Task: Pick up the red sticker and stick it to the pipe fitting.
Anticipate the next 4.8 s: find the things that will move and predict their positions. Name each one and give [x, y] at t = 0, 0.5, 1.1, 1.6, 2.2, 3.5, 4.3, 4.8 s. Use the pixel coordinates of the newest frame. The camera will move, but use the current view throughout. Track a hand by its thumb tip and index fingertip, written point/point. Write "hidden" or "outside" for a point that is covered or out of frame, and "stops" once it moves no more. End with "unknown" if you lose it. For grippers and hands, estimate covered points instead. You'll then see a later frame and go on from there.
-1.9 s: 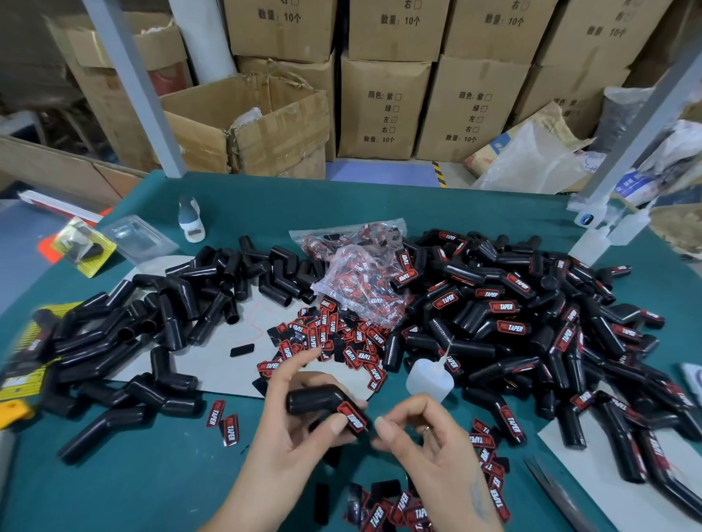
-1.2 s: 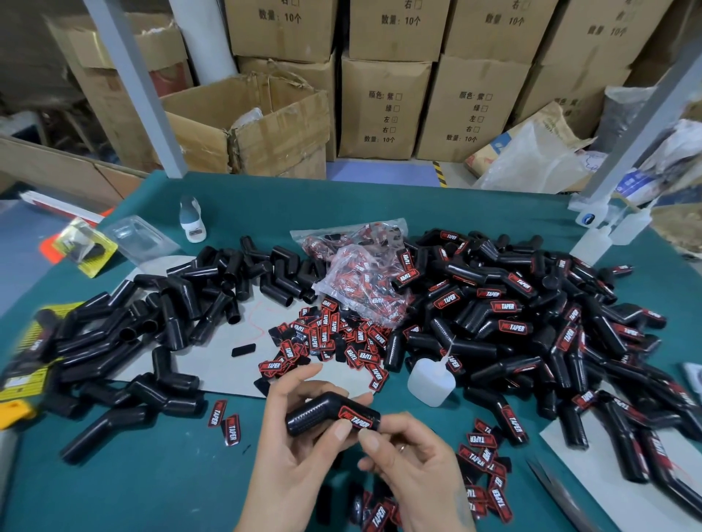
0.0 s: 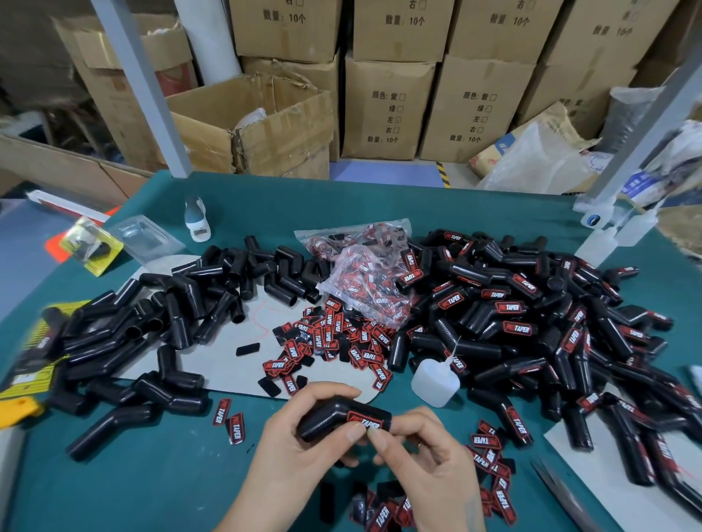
right hand: [368, 450]/[370, 440] [396, 410]/[369, 429] [367, 450]/[366, 443] stops

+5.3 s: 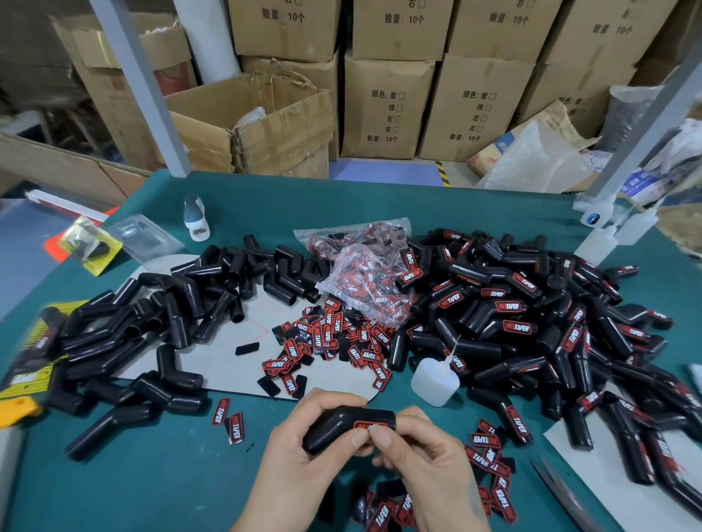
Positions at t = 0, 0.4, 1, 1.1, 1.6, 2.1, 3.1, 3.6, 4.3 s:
left hand: [373, 432]/[366, 411] [359, 437]/[349, 411] [357, 425]/[372, 419] [358, 424]/[371, 418] [357, 427]/[369, 417] [358, 426]/[371, 415] [358, 426]/[372, 409] [357, 425]/[372, 404] [352, 422]/[370, 408]
right hand: [370, 451]/[363, 439] [371, 451]/[367, 441] [372, 444]/[367, 435] [371, 443]/[366, 433] [376, 441]/[368, 433] [380, 436]/[368, 425] [387, 419]/[373, 437] [374, 436]/[366, 424] [383, 423]/[366, 432]

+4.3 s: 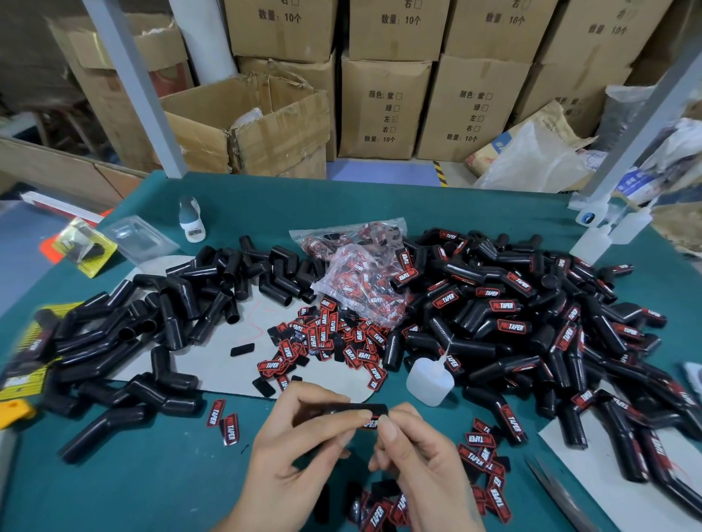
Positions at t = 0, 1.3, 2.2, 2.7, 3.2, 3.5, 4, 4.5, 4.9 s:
black bent pipe fitting with red sticker: [342, 415] [336, 422] [341, 426] [347, 429] [346, 426] [345, 425] [343, 418] stops
left hand: [346, 422]/[364, 408] [353, 427]/[353, 403] [353, 434]/[363, 410] [358, 433]/[372, 411] [353, 437]/[370, 410] [356, 433]/[368, 407] [347, 424]/[359, 415] stops
right hand: [377, 423]/[360, 433] [362, 440]/[353, 433] [371, 437]/[360, 435] [357, 447]/[365, 443] [367, 436]/[362, 434] [370, 432]/[361, 431] [369, 436]/[357, 425] [377, 424]/[374, 412] [380, 423]/[374, 413]

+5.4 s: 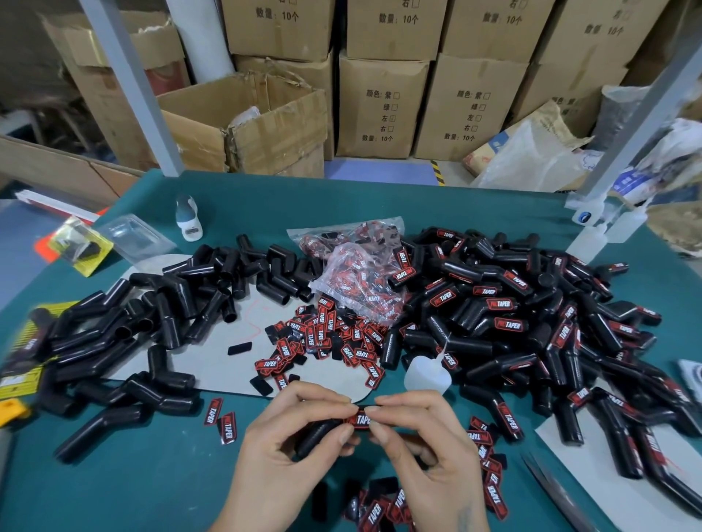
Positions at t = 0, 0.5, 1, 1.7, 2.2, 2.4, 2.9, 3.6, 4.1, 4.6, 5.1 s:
left hand: [349, 426]/[351, 412] [345, 428]/[350, 406] [343, 427]/[345, 419] [345, 425]/[352, 417] [347, 426]/[356, 418] [347, 428]/[353, 420] [349, 426]/[366, 414] [346, 426]/[363, 411] [346, 428]/[352, 414] [347, 432]/[345, 419] [350, 435]/[339, 412]
right hand: [378, 422]/[371, 412] [380, 425]/[371, 411] [380, 424]/[371, 411] [376, 424]/[367, 413] [374, 428]/[373, 409] [364, 434]/[384, 420] [369, 431]/[356, 418] [369, 434]/[355, 419] [367, 435]/[357, 415] [366, 433]/[358, 415] [357, 441]/[352, 422]

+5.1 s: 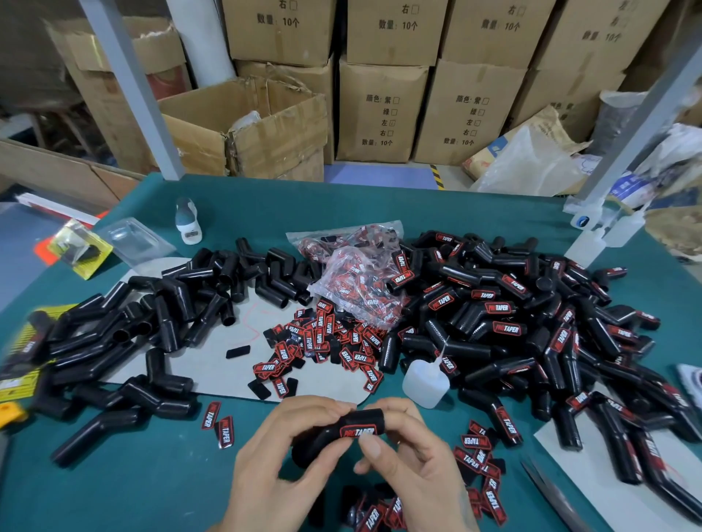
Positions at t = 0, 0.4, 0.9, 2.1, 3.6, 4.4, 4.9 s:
black bent pipe fitting with red sticker: [337, 427] [342, 431] [342, 430] [326, 420] [342, 436] [337, 435] [337, 452]
left hand: [347, 438]/[336, 416] [352, 438]/[358, 416] [348, 436]/[359, 414] [347, 433]/[340, 408] [349, 434]/[370, 402] [342, 424]/[372, 397] unknown
right hand: [354, 444]/[350, 426] [359, 440]/[356, 433] [358, 434]/[355, 430] [360, 428]/[344, 421] [359, 446]/[351, 436] [358, 440]/[354, 445] unknown

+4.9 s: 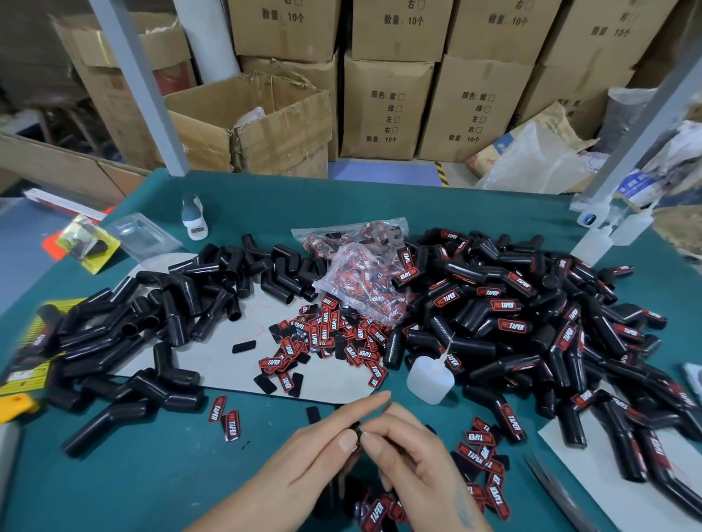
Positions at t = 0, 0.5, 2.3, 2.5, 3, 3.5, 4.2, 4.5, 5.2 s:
black bent pipe fitting with red sticker: [342, 446] [342, 464] [344, 437] [342, 442] [345, 419] [334, 432] [330, 437] [326, 442] [343, 413]

